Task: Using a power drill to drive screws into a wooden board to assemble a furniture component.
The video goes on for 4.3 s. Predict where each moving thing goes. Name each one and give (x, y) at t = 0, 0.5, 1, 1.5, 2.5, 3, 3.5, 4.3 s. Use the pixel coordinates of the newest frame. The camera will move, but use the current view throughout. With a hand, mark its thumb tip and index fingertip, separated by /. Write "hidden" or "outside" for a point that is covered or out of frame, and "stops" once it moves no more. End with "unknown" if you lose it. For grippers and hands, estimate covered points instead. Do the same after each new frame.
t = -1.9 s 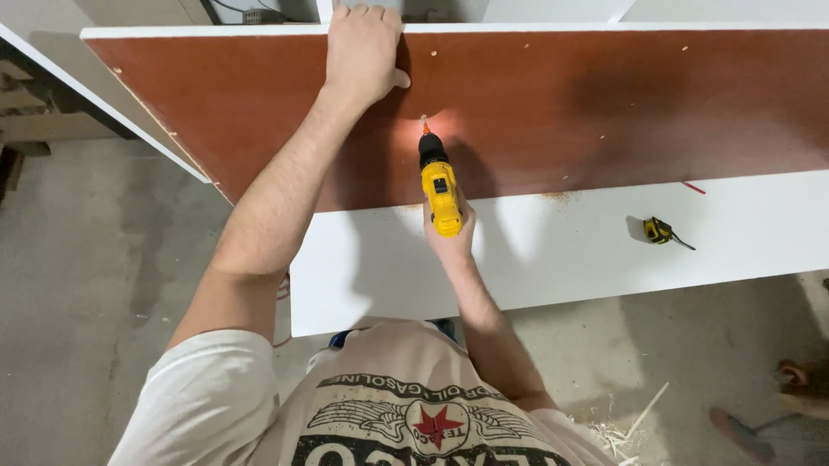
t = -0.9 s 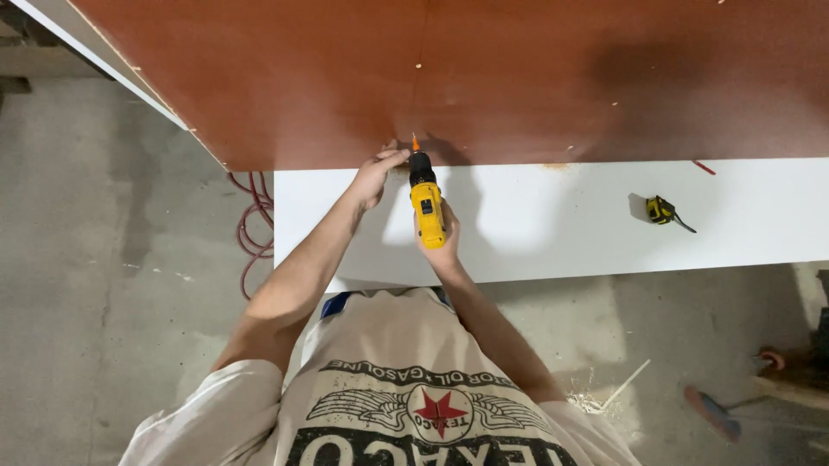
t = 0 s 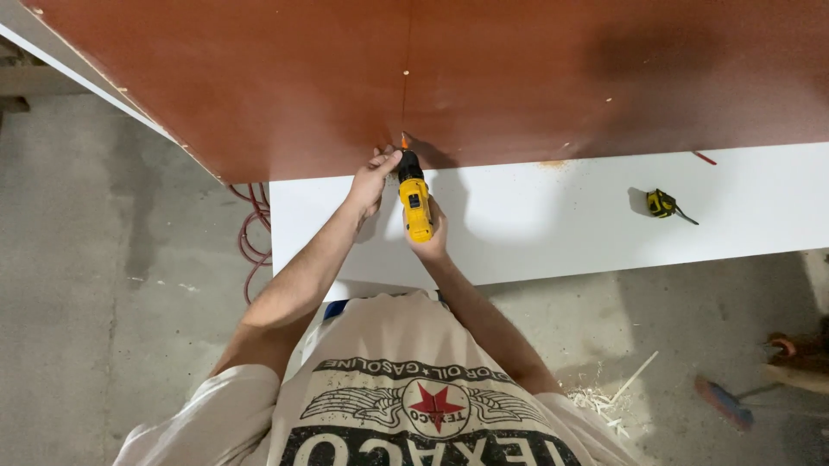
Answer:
yellow and black cordless drill: (414, 199) (414, 199) (414, 200) (414, 196) (411, 191) (413, 190) (433, 224) (415, 230)
right hand: (434, 200)/(426, 200) (436, 200)/(428, 203) (407, 210)/(416, 196) (434, 191)/(422, 194) (421, 190)/(415, 192) (425, 191)/(421, 193) (432, 226)/(436, 227) (428, 226)/(428, 214)

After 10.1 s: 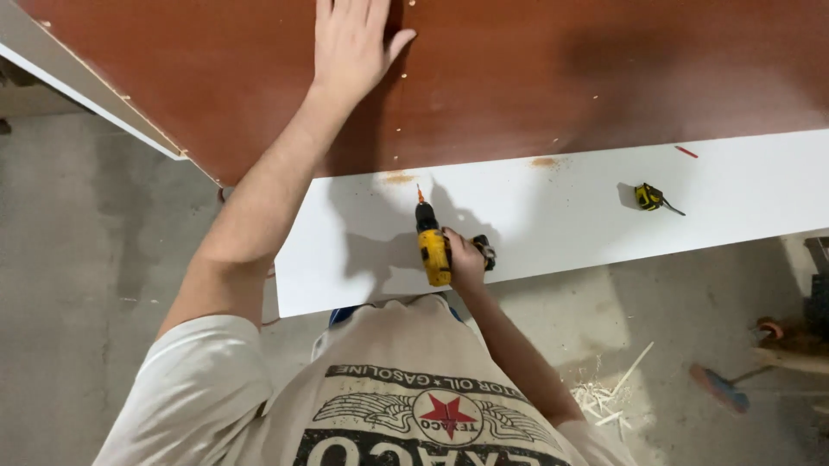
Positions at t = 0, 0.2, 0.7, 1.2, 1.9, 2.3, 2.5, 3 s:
yellow and black cordless drill: (433, 247) (461, 276) (560, 322) (695, 378) (813, 272) outside outside (820, 202)
yellow and black tape measure: (648, 197) (648, 197) (648, 197) (648, 197) (695, 194) (652, 186) (636, 191) (636, 191)
short red pencil: (686, 151) (686, 151) (686, 151) (686, 151) (686, 151) (686, 151) (686, 151) (660, 157)
left hand: (411, 34)/outside (385, 165)/(404, 143) (512, 269)/(497, 277) (609, 253)/(603, 251) (684, 218)/(664, 221) (616, 198)/(611, 192) (603, 196)/(596, 181) (655, 178)/(663, 164)
right hand: (449, 240)/(447, 229) (472, 265)/(476, 256) (544, 324)/(554, 323) (679, 370)/(680, 382) (790, 266)/(781, 288) (821, 221)/(818, 241) outside (807, 207)/(809, 205)

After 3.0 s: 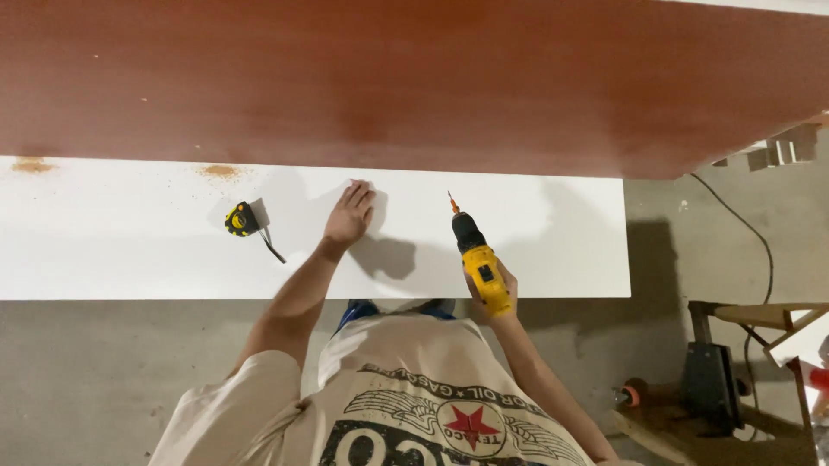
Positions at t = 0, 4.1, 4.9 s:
yellow and black cordless drill: (482, 268) (393, 201) (402, 232)
short red pencil: (358, 183) (336, 201) (336, 201)
right hand: (462, 270)/(474, 268) (392, 214)/(402, 207) (396, 237)/(409, 216)

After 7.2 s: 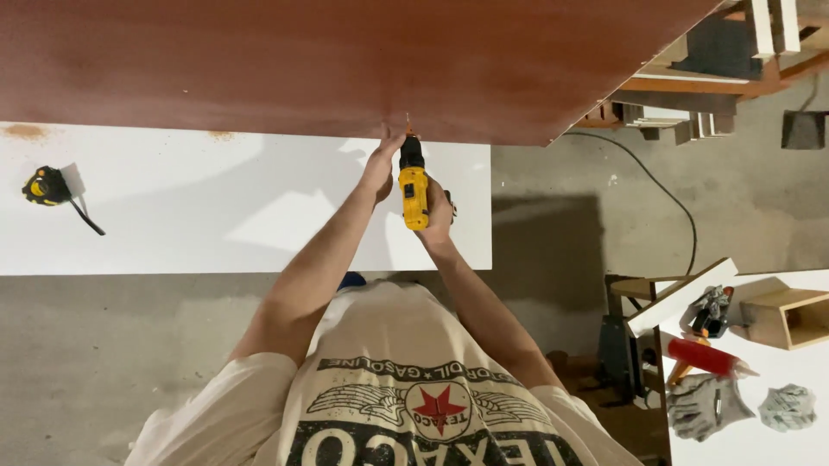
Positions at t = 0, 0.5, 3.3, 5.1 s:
yellow and black cordless drill: (413, 188) (411, 183) (413, 172) (442, 213)
left hand: (408, 134)/(397, 125) (416, 130)/(402, 120) outside unknown
right hand: (408, 197)/(423, 175) (404, 195)/(421, 167) (414, 183)/(419, 173) (433, 217)/(448, 200)

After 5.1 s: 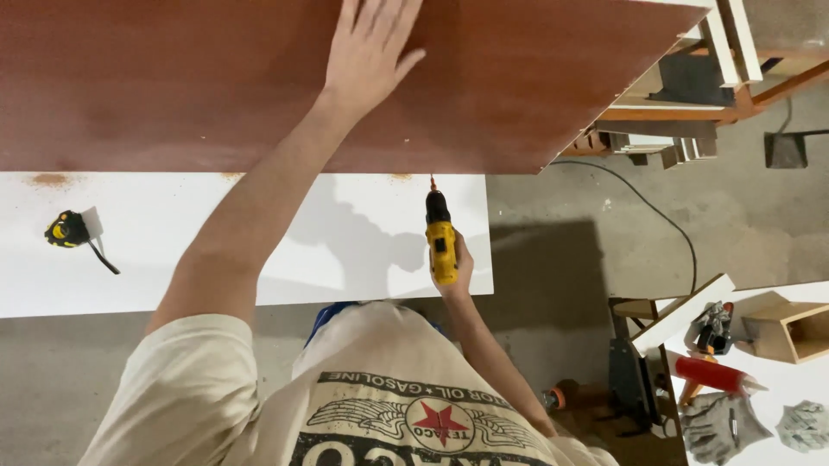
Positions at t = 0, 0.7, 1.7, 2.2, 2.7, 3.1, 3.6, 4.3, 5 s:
yellow and black cordless drill: (440, 241) (358, 251) (240, 247) (271, 233) (296, 221) (312, 213) (220, 260) (311, 249) (170, 120)
short red pencil: hidden hidden (279, 371) (323, 341) (321, 332) (214, 335) (150, 241) (104, 237) (18, 229)
right hand: (431, 244)/(445, 228) (338, 258)/(350, 256) (224, 259)/(228, 255) unknown

